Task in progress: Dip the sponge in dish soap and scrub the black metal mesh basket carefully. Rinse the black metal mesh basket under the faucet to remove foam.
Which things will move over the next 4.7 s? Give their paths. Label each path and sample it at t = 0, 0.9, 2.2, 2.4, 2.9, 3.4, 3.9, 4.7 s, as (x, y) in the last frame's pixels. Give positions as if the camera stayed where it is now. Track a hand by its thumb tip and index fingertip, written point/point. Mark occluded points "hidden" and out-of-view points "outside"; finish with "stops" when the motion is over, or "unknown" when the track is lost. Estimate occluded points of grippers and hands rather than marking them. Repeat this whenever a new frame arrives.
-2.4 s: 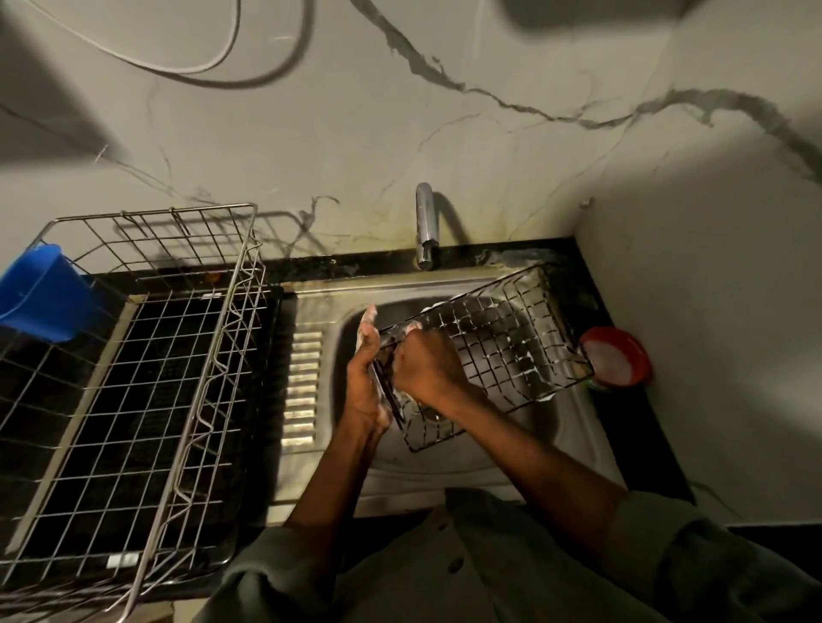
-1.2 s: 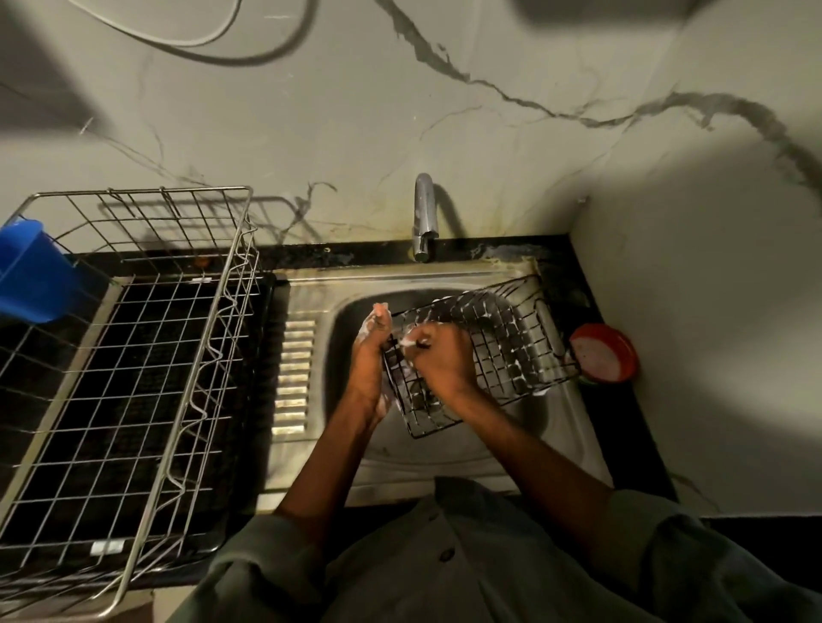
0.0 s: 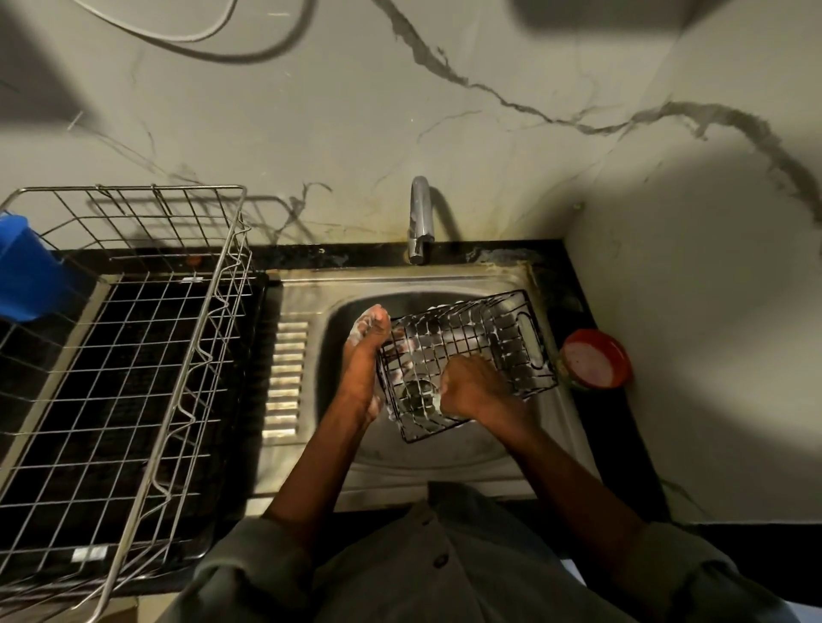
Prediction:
black wire mesh basket: (465, 362) (472, 369) (454, 371) (456, 375) (459, 388) (459, 372) (484, 367) (435, 344)
soapy green sponge: (439, 399) (456, 341) (499, 340) (489, 332) (482, 350) (475, 368) (584, 350) (597, 361)
left hand: (391, 315)/(392, 311) (402, 311)/(398, 307) (393, 309)/(384, 304) (401, 311)/(392, 303) (413, 319)/(401, 308) (419, 316)/(399, 319) (459, 304)/(425, 309) (440, 264)/(419, 298)
right hand: (448, 398)/(446, 392) (469, 346)/(465, 339) (492, 372)/(492, 367) (506, 337)/(499, 341) (504, 362)/(499, 354) (487, 374)/(485, 369) (601, 353)/(608, 343) (444, 344)/(446, 349)

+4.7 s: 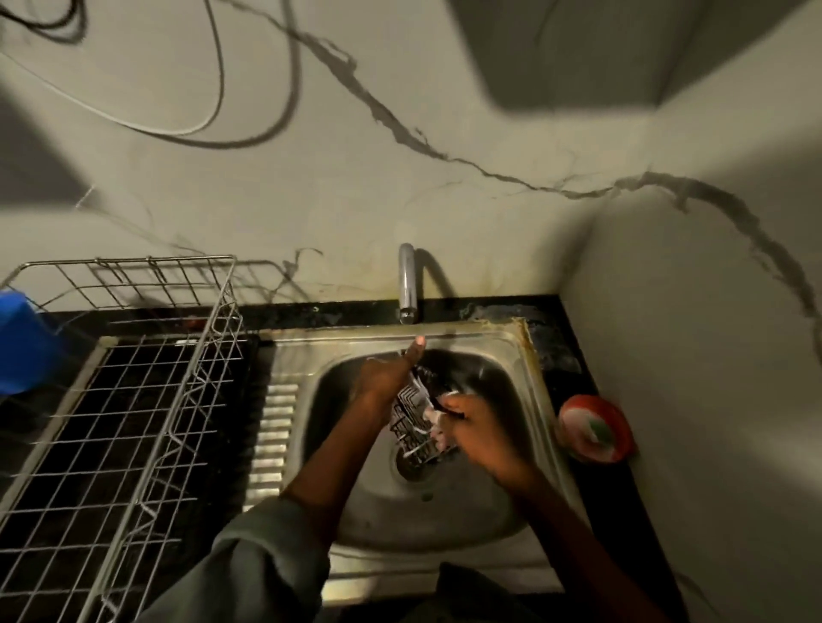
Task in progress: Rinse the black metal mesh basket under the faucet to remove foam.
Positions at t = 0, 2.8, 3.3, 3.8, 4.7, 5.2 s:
black wire mesh basket: (419, 415) (465, 427) (468, 430) (467, 432) stops
left hand: (423, 333)/(406, 362) (424, 344)/(428, 353) (422, 333)/(423, 336) (421, 355)/(425, 354) unknown
right hand: (428, 416)/(429, 423) (477, 408)/(469, 408) (479, 412)/(474, 411) (479, 415)/(471, 412) (474, 424)/(466, 424) (472, 423)/(466, 421)

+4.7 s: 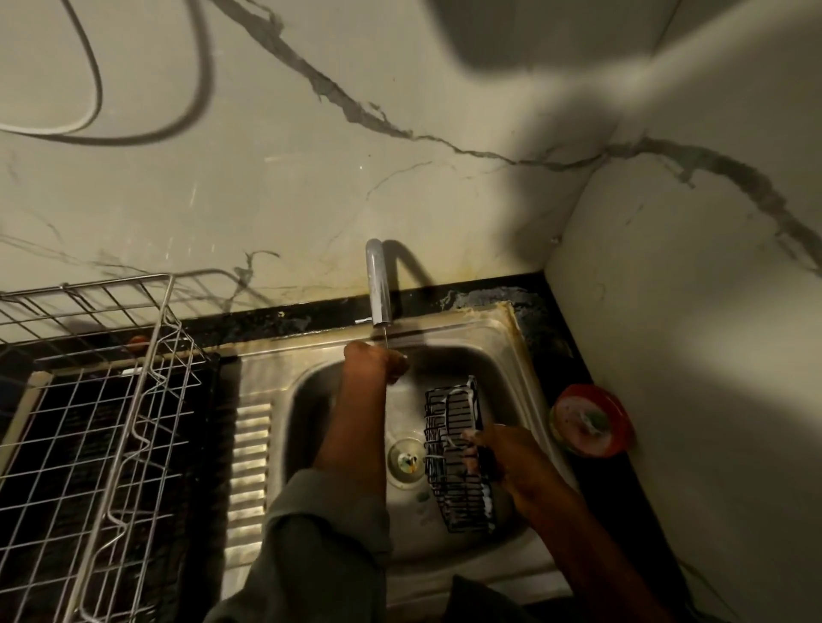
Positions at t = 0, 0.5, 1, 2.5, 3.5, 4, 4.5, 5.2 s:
black wire mesh basket: (459, 453) (457, 453) (457, 461) (399, 423) (369, 415) (371, 437) (379, 436) (394, 429)
right hand: (469, 440)/(461, 439) (466, 440)/(460, 437) (469, 448)/(461, 451) (419, 352)/(423, 377) (383, 347)/(366, 340) (356, 358)/(353, 357) (370, 339)/(358, 343) (382, 366)/(383, 379)

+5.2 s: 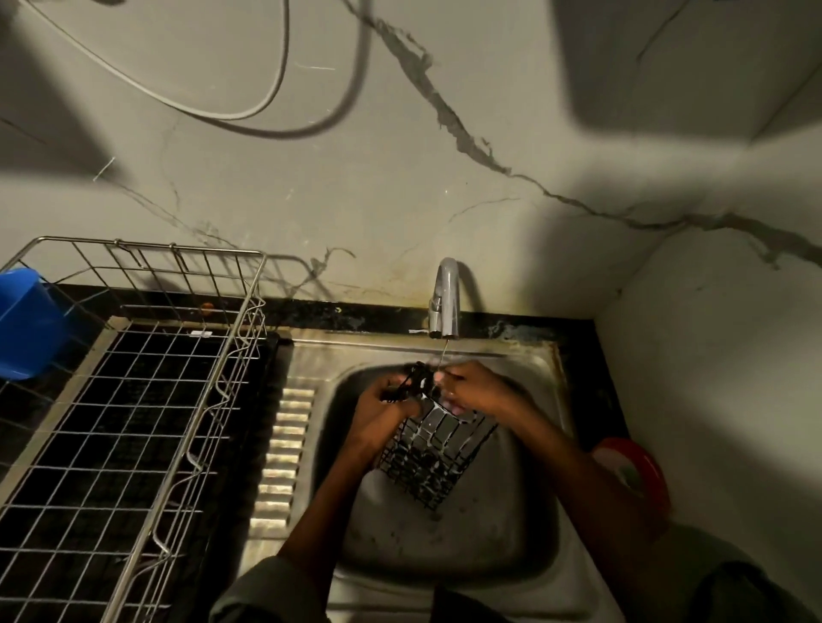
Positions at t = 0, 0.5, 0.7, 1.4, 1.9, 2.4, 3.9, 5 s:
black wire mesh basket: (434, 439) (480, 418) (468, 413) (472, 404) (497, 398) (490, 413) (485, 426) (448, 433)
left hand: (421, 414)/(412, 388) (442, 386)/(441, 389) (412, 392)/(419, 407) (424, 387)/(432, 395) (450, 382)/(448, 380) (428, 367)/(442, 389) (422, 424)/(425, 402) (369, 422)/(378, 423)
right hand: (433, 377)/(432, 389) (486, 388)/(486, 400) (466, 367)/(471, 384) (475, 353)/(473, 346) (511, 357)/(508, 345) (526, 368)/(528, 395) (538, 424)/(564, 388) (519, 414)/(522, 391)

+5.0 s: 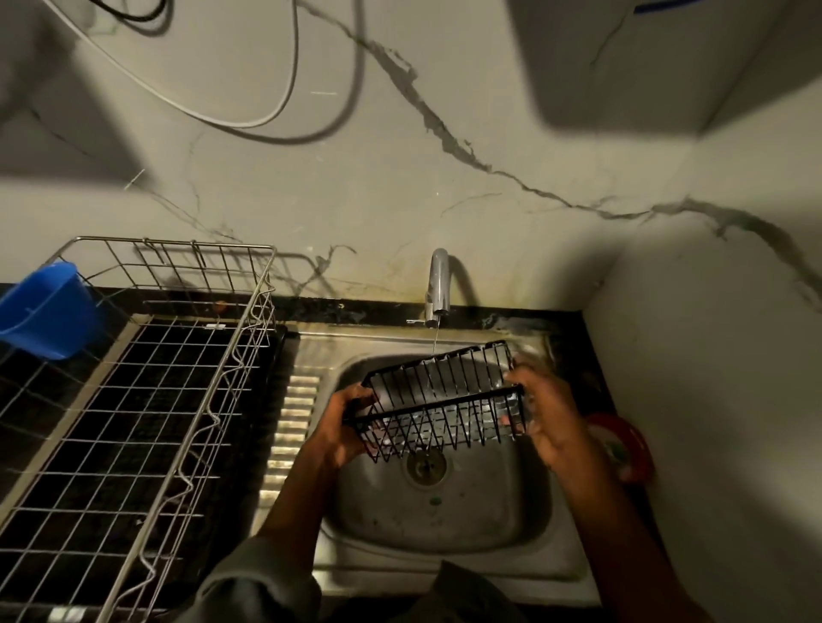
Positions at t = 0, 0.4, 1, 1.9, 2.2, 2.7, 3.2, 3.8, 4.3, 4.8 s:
black wire mesh basket: (441, 402) (423, 414) (426, 422) (443, 403) (454, 398) (478, 379) (496, 366) (492, 370) (477, 377) (447, 398)
left hand: (369, 398)/(377, 399) (365, 419)/(373, 428) (395, 435)/(401, 445) (399, 411)/(408, 418) (409, 406)/(420, 414) (411, 376)/(431, 385) (421, 351)/(443, 364) (427, 377)/(434, 367) (410, 361)/(432, 367) (383, 383)/(386, 369)
right hand: (502, 376)/(505, 359) (461, 357)/(458, 349) (436, 374)/(446, 347) (457, 374)/(473, 337) (476, 369)/(489, 333) (500, 363)/(513, 325) (522, 373)/(534, 325) (524, 370)/(533, 326) (546, 387)/(558, 343) (505, 374)/(498, 346)

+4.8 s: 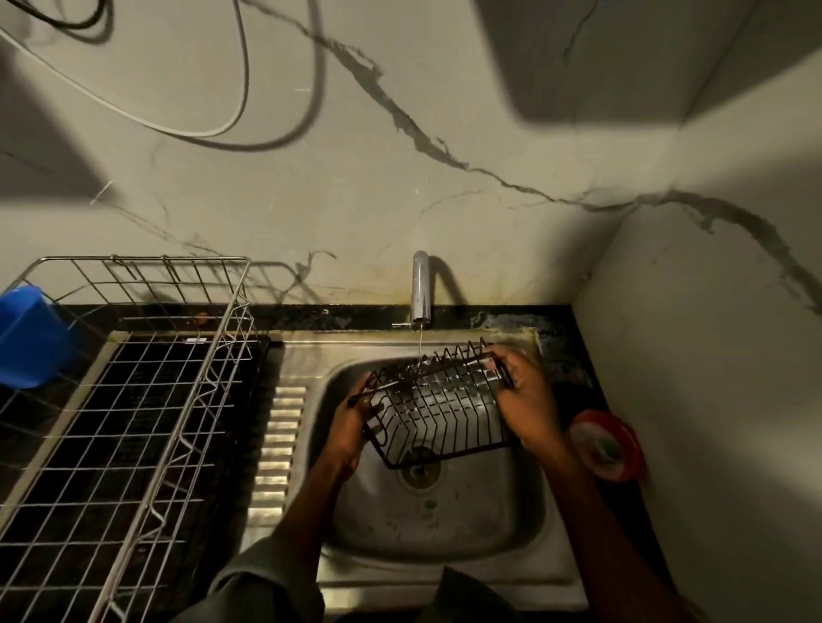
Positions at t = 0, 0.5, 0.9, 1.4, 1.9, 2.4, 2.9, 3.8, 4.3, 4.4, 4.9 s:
black wire mesh basket: (434, 405) (419, 403) (409, 382) (416, 411) (411, 431) (405, 392) (430, 392) (435, 391) (434, 397) (429, 400) (396, 399)
left hand: (369, 392)/(372, 377) (381, 449)/(391, 446) (370, 398)/(396, 397) (392, 413)/(406, 421) (376, 414)/(391, 430) (382, 398)/(393, 403) (367, 371)/(407, 386) (395, 376)/(392, 362) (390, 377)/(387, 362) (383, 376)/(377, 357) (348, 378)/(343, 355)
right hand: (491, 379)/(483, 350) (436, 390)/(403, 385) (381, 419)/(368, 413) (388, 393)/(364, 390) (391, 330)/(397, 331) (424, 354)/(428, 328) (462, 370)/(458, 362) (469, 379)/(466, 375) (480, 376)/(469, 368) (484, 365)/(466, 365) (453, 359)/(433, 360)

